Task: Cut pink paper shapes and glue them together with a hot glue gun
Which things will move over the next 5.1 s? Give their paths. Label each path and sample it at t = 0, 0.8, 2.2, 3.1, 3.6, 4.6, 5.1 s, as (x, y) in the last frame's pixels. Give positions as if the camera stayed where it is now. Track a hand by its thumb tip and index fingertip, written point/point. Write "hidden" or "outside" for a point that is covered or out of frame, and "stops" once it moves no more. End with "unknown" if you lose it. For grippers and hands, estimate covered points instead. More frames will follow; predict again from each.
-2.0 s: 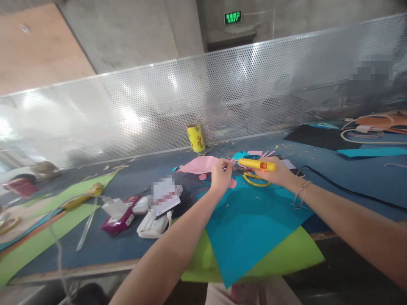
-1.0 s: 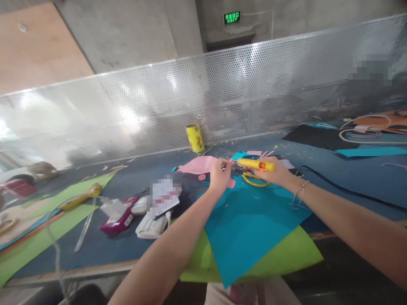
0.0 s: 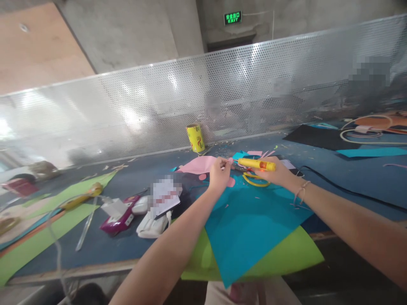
right hand: (253, 173)/(259, 175) (253, 173)/(260, 175) (253, 173)/(260, 175) (254, 170)/(258, 172) (251, 169)/(248, 166) (250, 166)/(247, 158) (250, 167)/(247, 164)

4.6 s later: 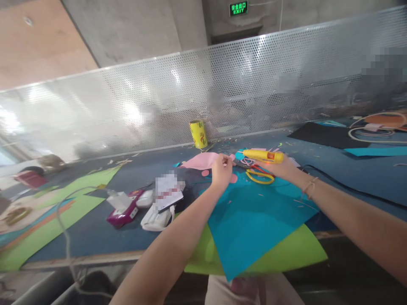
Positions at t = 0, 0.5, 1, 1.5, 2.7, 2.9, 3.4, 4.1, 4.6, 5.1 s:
yellow hot glue gun: (265, 155) (262, 156) (259, 158) (261, 149) (254, 157) (254, 157) (254, 157) stops
small pink paper circle: (232, 157) (233, 158) (228, 157) (237, 170) (238, 178) stops
left hand: (230, 159)/(230, 161) (231, 159)/(231, 162) (226, 159)/(227, 161) (234, 171)/(237, 173) (243, 162)/(254, 157) (241, 165)/(253, 159) (239, 165)/(252, 158) (239, 165)/(251, 156) (240, 166)/(250, 155) (235, 166)/(250, 150)
right hand: (254, 162)/(251, 155) (254, 163)/(250, 161) (260, 150)/(254, 153) (263, 151)/(261, 146) (253, 162)/(249, 150) (254, 163)/(249, 151) (255, 163)/(252, 155) (254, 161)/(254, 155) (255, 160)/(254, 154) (255, 165)/(253, 152)

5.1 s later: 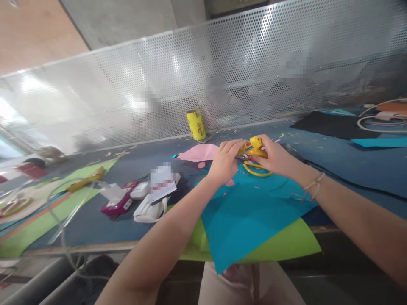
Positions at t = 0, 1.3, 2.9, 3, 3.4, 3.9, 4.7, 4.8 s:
yellow hot glue gun: (254, 146) (252, 148) (261, 129) (259, 132) (259, 131) (255, 133) (253, 152) (252, 151)
left hand: (231, 158)/(248, 141) (232, 161)/(246, 145) (230, 152)/(231, 142) (230, 152)/(232, 143) (234, 155)/(238, 149) (235, 156)/(239, 151) (243, 161)/(248, 151) (244, 162)/(247, 149)
right hand: (252, 157)/(251, 143) (249, 160)/(246, 148) (265, 137)/(256, 138) (265, 141)/(256, 142) (263, 149)/(259, 142) (258, 152)/(257, 144) (251, 163)/(250, 158) (251, 161)/(250, 156)

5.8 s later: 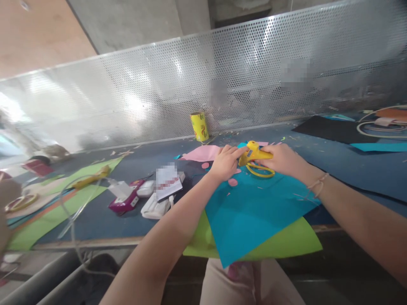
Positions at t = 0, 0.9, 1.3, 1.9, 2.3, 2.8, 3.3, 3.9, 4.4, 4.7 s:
yellow hot glue gun: (253, 152) (252, 152) (252, 151) (261, 138) (263, 134) (262, 135) (257, 142) (253, 153) (253, 159) (253, 159)
small pink paper circle: (237, 171) (237, 171) (237, 171) (233, 153) (236, 151) (235, 151) (233, 153) (231, 150) (228, 147) (228, 147)
left hand: (235, 159)/(248, 149) (234, 160)/(247, 148) (234, 160)/(247, 148) (236, 154)/(230, 148) (237, 154)/(237, 154) (238, 152)/(237, 154) (237, 150)/(235, 153) (228, 152)/(228, 148) (227, 148)/(224, 148) (227, 147)/(225, 149)
right hand: (257, 161)/(260, 161) (255, 160)/(258, 161) (255, 160)/(258, 161) (262, 149)/(265, 149) (263, 146)/(267, 147) (263, 148)/(265, 146) (261, 152)/(259, 143) (256, 160)/(260, 163) (234, 180)/(234, 172) (242, 179)/(239, 177)

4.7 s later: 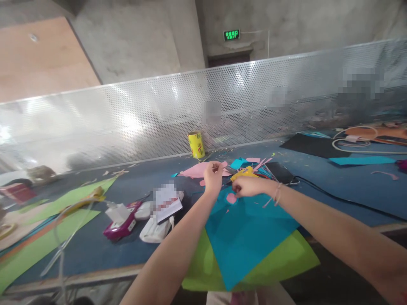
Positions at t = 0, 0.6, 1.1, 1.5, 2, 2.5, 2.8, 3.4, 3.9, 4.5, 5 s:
small pink paper circle: (225, 164) (231, 169) (230, 169) (230, 168) (230, 168) (231, 169) (231, 170) (231, 170) (231, 169) (232, 169) (234, 172)
blue paper circle with pink center: (231, 198) (237, 187) (241, 178) (244, 171) (239, 178) (240, 180) (242, 181) (237, 179) stops
left hand: (224, 165)/(221, 166) (229, 170)/(227, 170) (230, 169)/(228, 169) (228, 170)/(227, 166) (227, 168)/(227, 165) (230, 168)/(229, 166) (229, 168)/(228, 166) (230, 169)/(228, 166) (231, 169)/(229, 166) (235, 171)/(231, 166) (237, 175)/(233, 166)

